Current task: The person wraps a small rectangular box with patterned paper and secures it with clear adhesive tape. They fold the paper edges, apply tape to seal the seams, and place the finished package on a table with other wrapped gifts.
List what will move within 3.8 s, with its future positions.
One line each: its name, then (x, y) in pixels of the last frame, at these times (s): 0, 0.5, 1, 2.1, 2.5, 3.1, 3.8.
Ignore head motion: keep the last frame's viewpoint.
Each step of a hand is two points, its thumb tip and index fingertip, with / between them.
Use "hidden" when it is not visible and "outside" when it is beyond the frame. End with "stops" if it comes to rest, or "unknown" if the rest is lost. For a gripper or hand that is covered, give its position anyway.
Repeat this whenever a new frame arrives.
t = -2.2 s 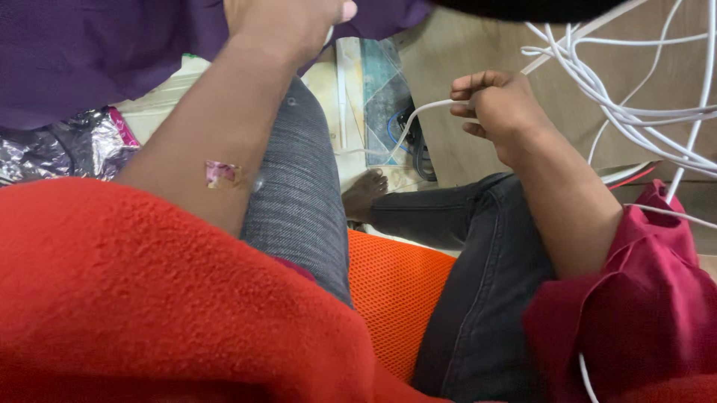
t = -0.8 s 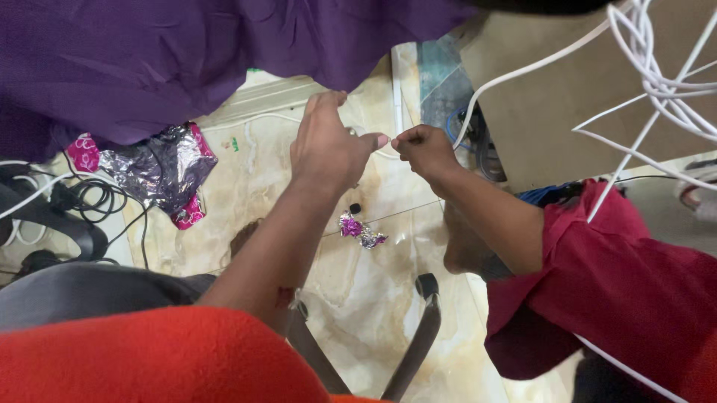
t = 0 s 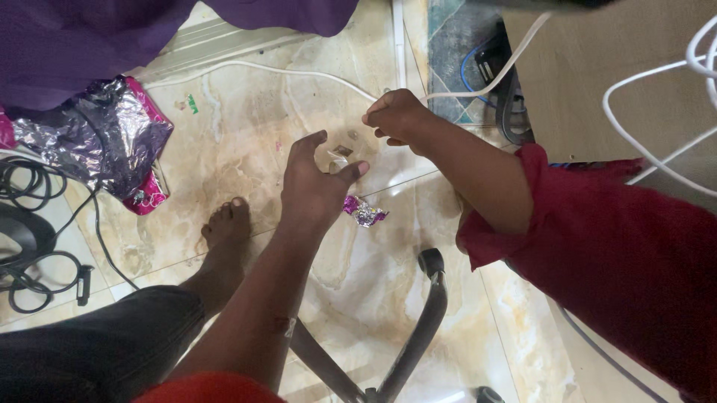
roll of clear tape: (339, 166) (331, 163) hidden hidden hidden (325, 138) (295, 16)
left hand: (363, 167)/(318, 136) (352, 163)/(313, 140) (345, 148)/(309, 125) (348, 191)/(312, 170) (347, 189)/(311, 167) (354, 153)/(313, 112) (350, 13)/outside
right hand: (363, 119)/(369, 119) (344, 115)/(352, 113) (343, 137)/(348, 137) (351, 156)/(367, 149) (355, 158)/(366, 152) (330, 126)/(329, 129) outside

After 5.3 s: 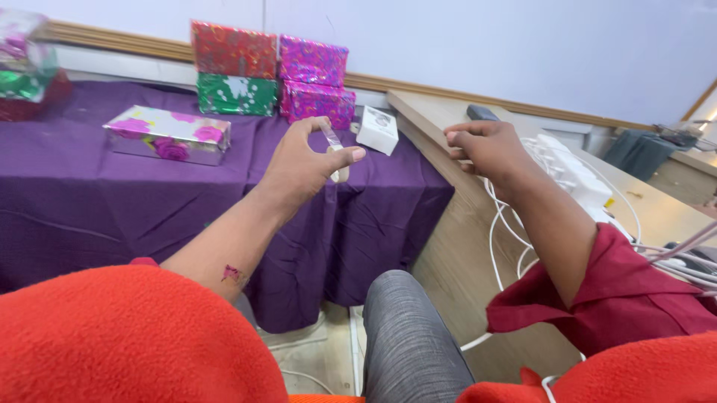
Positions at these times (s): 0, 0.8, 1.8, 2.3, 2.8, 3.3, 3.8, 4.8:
roll of clear tape: (338, 163) (309, 126) (277, 128) (297, 106) (308, 92) (311, 105) (306, 110) (275, 118)
small metal razor blade: hidden hidden hidden (338, 89) (333, 68) (318, 83) (313, 82) (315, 93)
left hand: (359, 157)/(328, 126) (340, 130)/(294, 74) (303, 131)/(263, 92) (317, 108)/(293, 63) (327, 101)/(312, 47) (328, 117)/(316, 71) (319, 120)/(322, 65) (289, 127)/(289, 80)
right hand: (453, 137)/(447, 137) (357, 102)/(351, 92) (337, 112)/(335, 102) (346, 95)/(342, 87) (348, 73)/(344, 77) (333, 86)/(328, 89) (331, 85)/(323, 90) (337, 94)/(327, 96)

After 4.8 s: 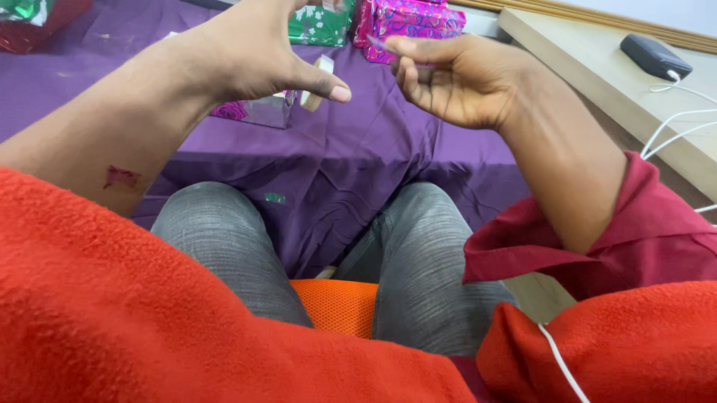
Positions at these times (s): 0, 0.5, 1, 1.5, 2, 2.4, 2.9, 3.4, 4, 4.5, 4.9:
roll of clear tape: (318, 82) (337, 84) (367, 94) (360, 82) (364, 64) (352, 60) (346, 74) (389, 128) stops
small metal razor blade: (379, 43) (391, 128) (391, 128) (391, 128) (391, 128) (391, 128) hidden hidden hidden hidden hidden
box wrapped in silver rose-patterned paper: (249, 109) (249, 109) (249, 109) (249, 109) (249, 109) (249, 109) (249, 109) (249, 109) (281, 91) (388, 24) (380, 18)
left hand: (338, 98)/(338, 18) (355, 107)/(327, 16) (376, 125)/(380, 34) (376, 114)/(378, 32) (381, 103)/(384, 4) (373, 78)/outside (363, 94)/(342, 51) (328, 110)/(311, 44) (234, 73)/(193, 71) (380, 98)/(355, 103) (363, 129)/(342, 134)
right hand: (407, 41)/(390, 44) (411, 46)/(396, 75) (400, 40)/(395, 49) (435, 19)/(419, 13) (378, 56)/outside (375, 50)/(385, 9) (365, 66)/(374, 73) (388, 126)/(395, 83) (346, 87)/(370, 72) (429, 33)/outside (410, 42)/outside

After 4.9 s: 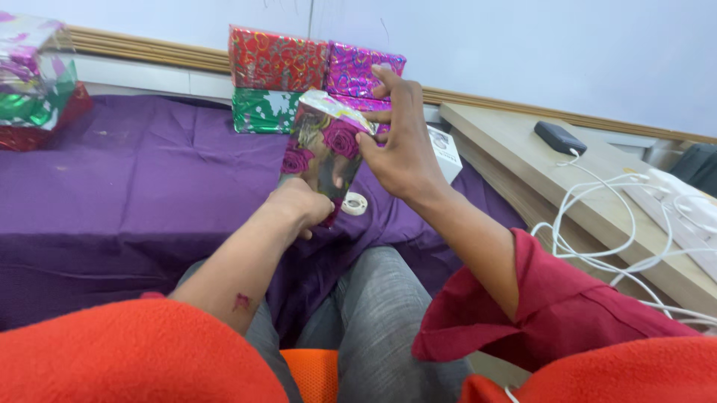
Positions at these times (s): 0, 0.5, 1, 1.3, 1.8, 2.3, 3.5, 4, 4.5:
box wrapped in silver rose-patterned paper: (325, 151) (305, 154) (302, 169) (296, 156) (308, 138) (341, 115) (343, 162) (320, 167) (320, 183)
left hand: (328, 208)/(310, 211) (337, 169)/(328, 96) (309, 148)/(293, 100) (299, 136)/(283, 96) (323, 149)/(289, 88) (338, 102)/(307, 56) (342, 124)/(338, 85) (335, 134)/(313, 104) (337, 149)/(327, 125)
right hand: (363, 139)/(380, 68) (354, 129)/(363, 62) (358, 102)/(374, 64) (355, 107)/(371, 59) (351, 117)/(410, 55) (376, 90)/(439, 84) (381, 120)/(465, 46) (365, 118)/(389, 73) (352, 102)/(339, 87)

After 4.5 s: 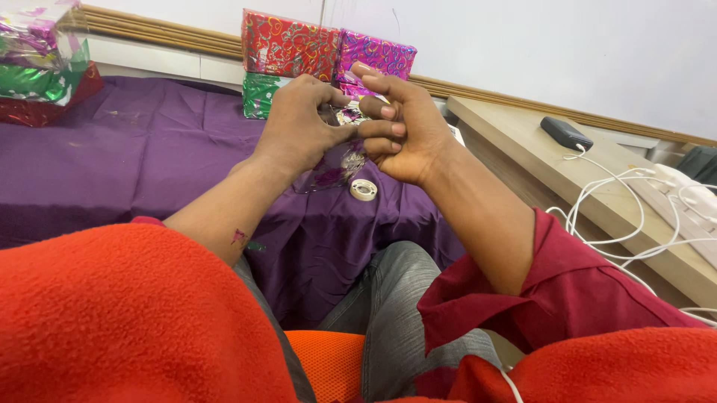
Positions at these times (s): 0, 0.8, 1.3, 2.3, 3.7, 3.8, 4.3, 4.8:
box wrapped in silver rose-patterned paper: (338, 151) (339, 144) (342, 142) (346, 134) (363, 150) (367, 131) (342, 155) (340, 157)
left hand: (350, 128)/(340, 104) (355, 127)/(340, 77) (353, 125)/(351, 92) (352, 124)/(336, 82) (347, 172)/(352, 130) (354, 157)/(350, 117) (355, 110)/(339, 117) (349, 105)/(357, 88)
right hand: (368, 77)/(354, 64) (369, 101)/(354, 93) (367, 102)/(352, 100) (363, 108)/(350, 112) (369, 156)/(367, 161) (372, 147)/(367, 152) (366, 92)/(363, 103) (367, 90)/(369, 94)

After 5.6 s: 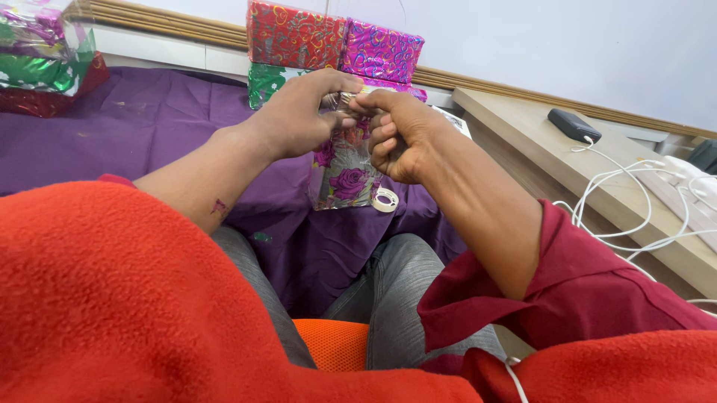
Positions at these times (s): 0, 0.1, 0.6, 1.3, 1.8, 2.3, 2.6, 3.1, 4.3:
roll of clear tape: (384, 200) (384, 200) (384, 200) (384, 200) (384, 200) (384, 200) (384, 200) (384, 200) (381, 109)
box wrapped in silver rose-patterned paper: (345, 157) (346, 156) (347, 152) (342, 122) (360, 91) (361, 107) (360, 114) (275, 150) (271, 162)
left hand: (347, 123)/(360, 90) (348, 122)/(358, 90) (342, 114)/(346, 86) (295, 71)/(303, 72) (259, 41)/(270, 81) (332, 38)/(333, 58) (336, 53)/(337, 70) (243, 127)/(230, 138) (376, 115)/(378, 112)
right hand: (361, 97)/(357, 105) (360, 98)/(354, 109) (347, 102)/(361, 142) (405, 104)/(406, 121) (438, 69)/(431, 74) (442, 69)/(399, 88) (428, 78)/(392, 97) (419, 170)/(425, 165) (385, 115)/(378, 108)

